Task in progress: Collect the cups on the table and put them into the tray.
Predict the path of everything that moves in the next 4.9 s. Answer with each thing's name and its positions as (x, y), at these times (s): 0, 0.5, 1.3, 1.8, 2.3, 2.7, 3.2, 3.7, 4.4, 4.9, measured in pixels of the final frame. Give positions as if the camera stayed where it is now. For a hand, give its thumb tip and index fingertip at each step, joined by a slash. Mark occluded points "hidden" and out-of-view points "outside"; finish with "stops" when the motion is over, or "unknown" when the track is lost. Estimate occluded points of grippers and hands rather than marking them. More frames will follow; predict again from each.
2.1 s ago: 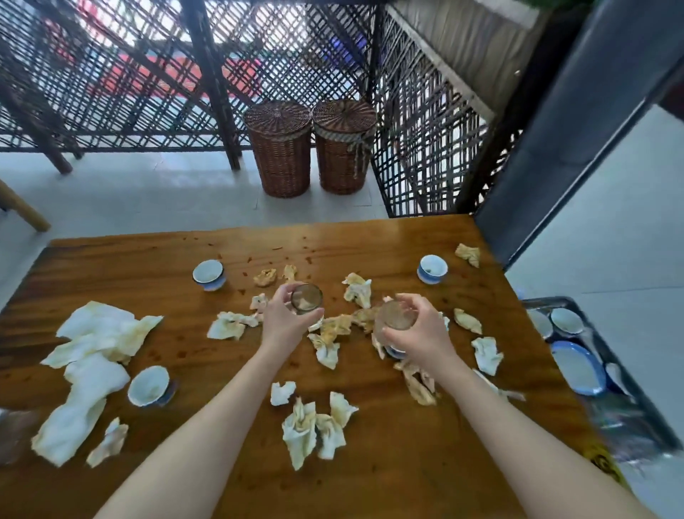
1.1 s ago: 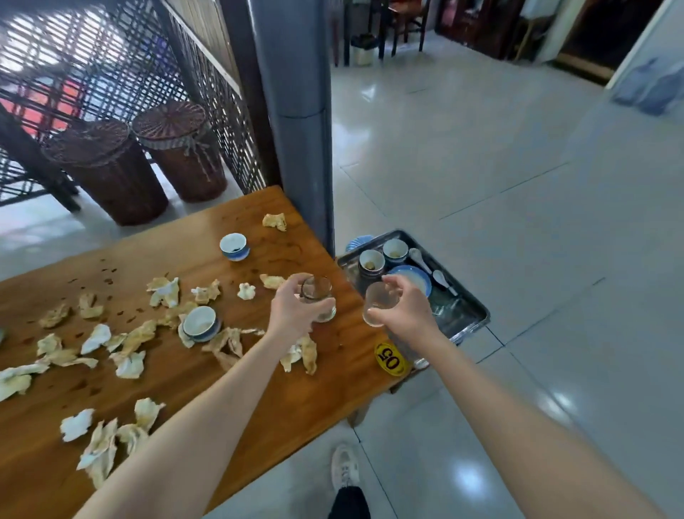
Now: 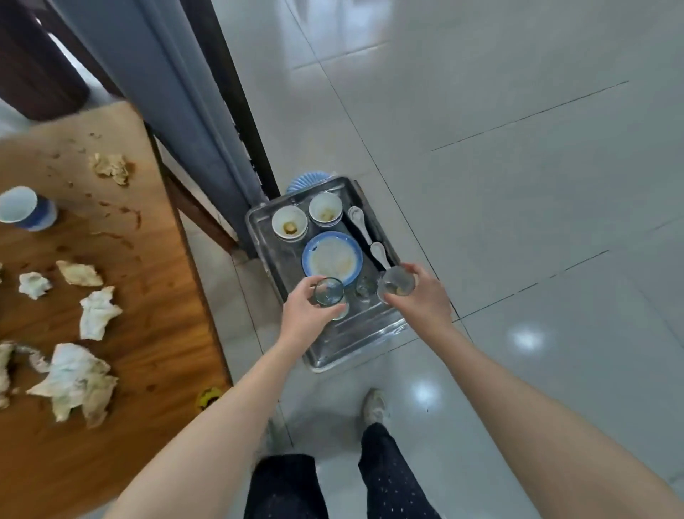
green-tinted drinking glass: (329, 293) (367, 312) (375, 305) stops
clear drinking glass: (397, 282) (404, 305) (395, 297) (392, 305) (386, 319) hidden hidden hidden hidden hidden
left hand: (348, 307)/(330, 280) (380, 324)/(362, 308) (386, 319)/(361, 303) (344, 313)/(328, 292) (209, 269)/(185, 240) outside outside outside outside outside
right hand: (384, 294)/(398, 263) (398, 317)/(402, 292) (393, 314)/(397, 282) (389, 293)/(389, 269) (311, 237)/(304, 210) (122, 219)/(106, 183) (24, 270)/(10, 234) (34, 297)/(15, 272) outside outside

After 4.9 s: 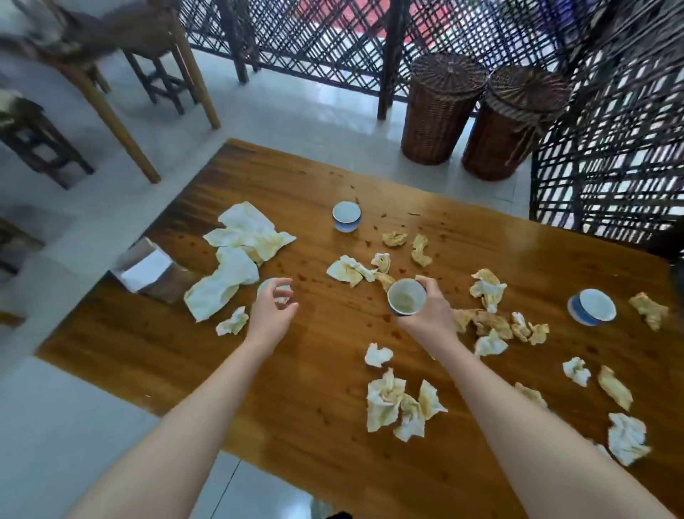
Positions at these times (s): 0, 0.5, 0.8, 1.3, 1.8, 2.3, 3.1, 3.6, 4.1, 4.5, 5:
blue and white teacup: (406, 297) (365, 281) (402, 283) (482, 307) (681, 456) outside outside outside outside outside outside
blue and white teacup: (274, 292) (274, 292) (279, 294) (359, 277) (535, 366) outside outside outside outside outside outside
left hand: (297, 300)/(291, 280) (263, 313)/(248, 285) (296, 308)/(278, 276) (379, 298)/(359, 261) (558, 403)/(540, 348) outside outside outside outside outside outside
right hand: (391, 318)/(412, 283) (350, 299)/(369, 264) (386, 303)/(407, 269) (453, 326)/(486, 291) (624, 461)/outside outside outside outside outside outside outside

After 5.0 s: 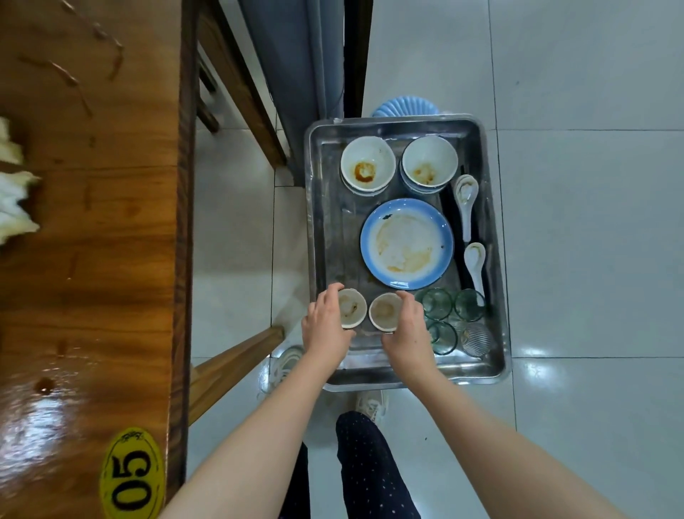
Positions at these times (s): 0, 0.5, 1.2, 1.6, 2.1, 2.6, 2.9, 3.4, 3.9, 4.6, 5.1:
blue and white teacup: (349, 308) (342, 320) stops
left hand: (355, 329)/(341, 286) (338, 343)/(327, 284) (39, 409)/outside outside outside outside outside outside outside outside outside
right hand: (391, 334)/(391, 298) (425, 333)/(423, 283) (325, 317)/(329, 233) outside outside outside outside outside outside outside outside

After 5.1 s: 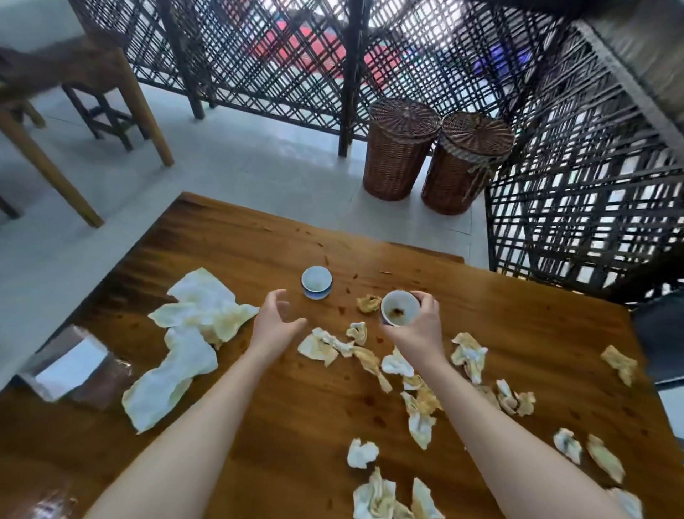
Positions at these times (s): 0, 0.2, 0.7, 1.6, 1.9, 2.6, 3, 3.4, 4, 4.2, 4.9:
blue and white teacup with tea residue: (400, 309) (396, 303) (421, 319) (655, 470) outside outside outside outside outside outside outside
blue and white teacup with dark rim: (316, 282) (316, 282) (315, 281) (473, 363) (610, 460) outside outside outside outside outside outside
left hand: (306, 317)/(286, 291) (314, 305)/(292, 276) (329, 297)/(308, 270) (494, 394)/(465, 344) (638, 507)/(602, 439) outside outside outside outside outside outside
right hand: (380, 323)/(408, 294) (375, 317)/(402, 288) (400, 332)/(428, 304) (609, 472)/(674, 450) outside outside outside outside outside outside outside

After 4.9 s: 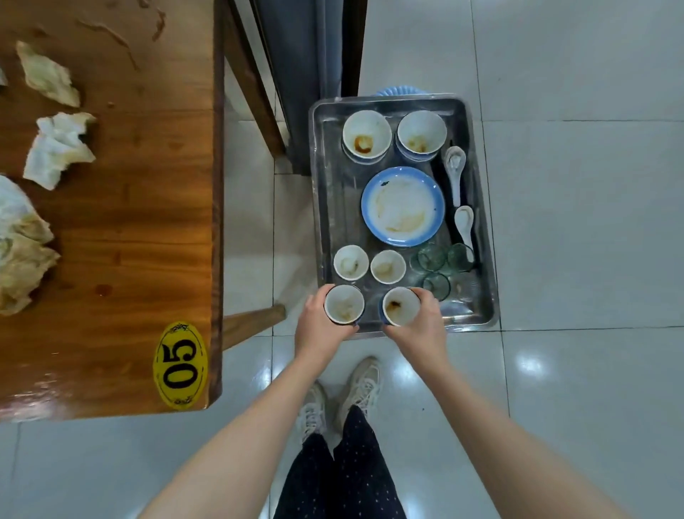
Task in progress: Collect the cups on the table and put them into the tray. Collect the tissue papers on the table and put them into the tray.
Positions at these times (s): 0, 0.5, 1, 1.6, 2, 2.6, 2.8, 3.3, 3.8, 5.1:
white and brown tissue wad with wrapper strip: (19, 246) (19, 246) (19, 246) (19, 246) (19, 246) (19, 246) (19, 246) (2, 245) outside (52, 152)
left hand: (361, 327)/(340, 289) (366, 323)/(347, 289) (355, 322)/(331, 278) (281, 166)/(263, 84) outside outside outside outside outside outside
right hand: (381, 326)/(406, 292) (372, 321)/(400, 292) (380, 319)/(409, 284) (476, 179)/(509, 94) (254, 62)/outside outside outside (30, 268)/outside outside (72, 157)/(50, 97)

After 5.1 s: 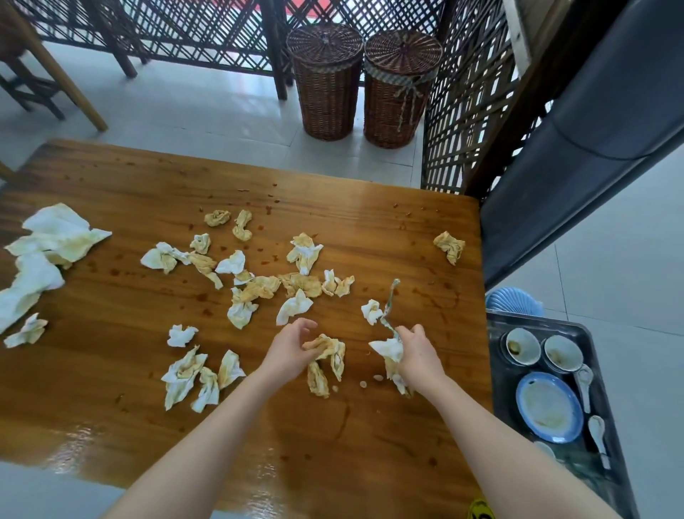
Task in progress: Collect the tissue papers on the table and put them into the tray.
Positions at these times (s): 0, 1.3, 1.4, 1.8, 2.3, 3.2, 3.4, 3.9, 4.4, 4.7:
white and brown tissue wad with wrapper strip: (391, 356) (479, 350) (484, 352) (506, 342) (531, 340) (457, 318) (434, 322) (443, 339) (429, 328) (480, 353)
small white tissue ball: (372, 311) (375, 316) (380, 307) (443, 256) hidden hidden hidden hidden hidden hidden
crumpled brown tissue: (449, 246) (449, 246) (449, 246) (449, 246) (454, 254) (365, 319) (350, 356) (347, 375) (315, 388) (352, 382)
twisted brown tissue: (328, 357) (351, 381) (351, 381) (351, 381) (351, 381) (351, 381) (351, 381) (356, 379) (324, 394) (363, 388)
left hand: (321, 349)/(316, 324) (368, 317)/(382, 312) (374, 307)/(386, 302) (437, 260)/(455, 242) (451, 251)/(458, 236) (361, 322)/(359, 305) (350, 361)/(347, 338) (338, 378)/(342, 351) (312, 394)/(311, 374) (346, 392)/(344, 364)
right hand: (405, 364)/(396, 326) (477, 364)/(482, 345) (485, 366)/(489, 345) (507, 354)/(515, 330) (532, 352)/(537, 336) (461, 327)/(464, 304) (436, 335)/(440, 307) (445, 350)/(449, 326) (429, 338)/(435, 313) (484, 362)/(485, 345)

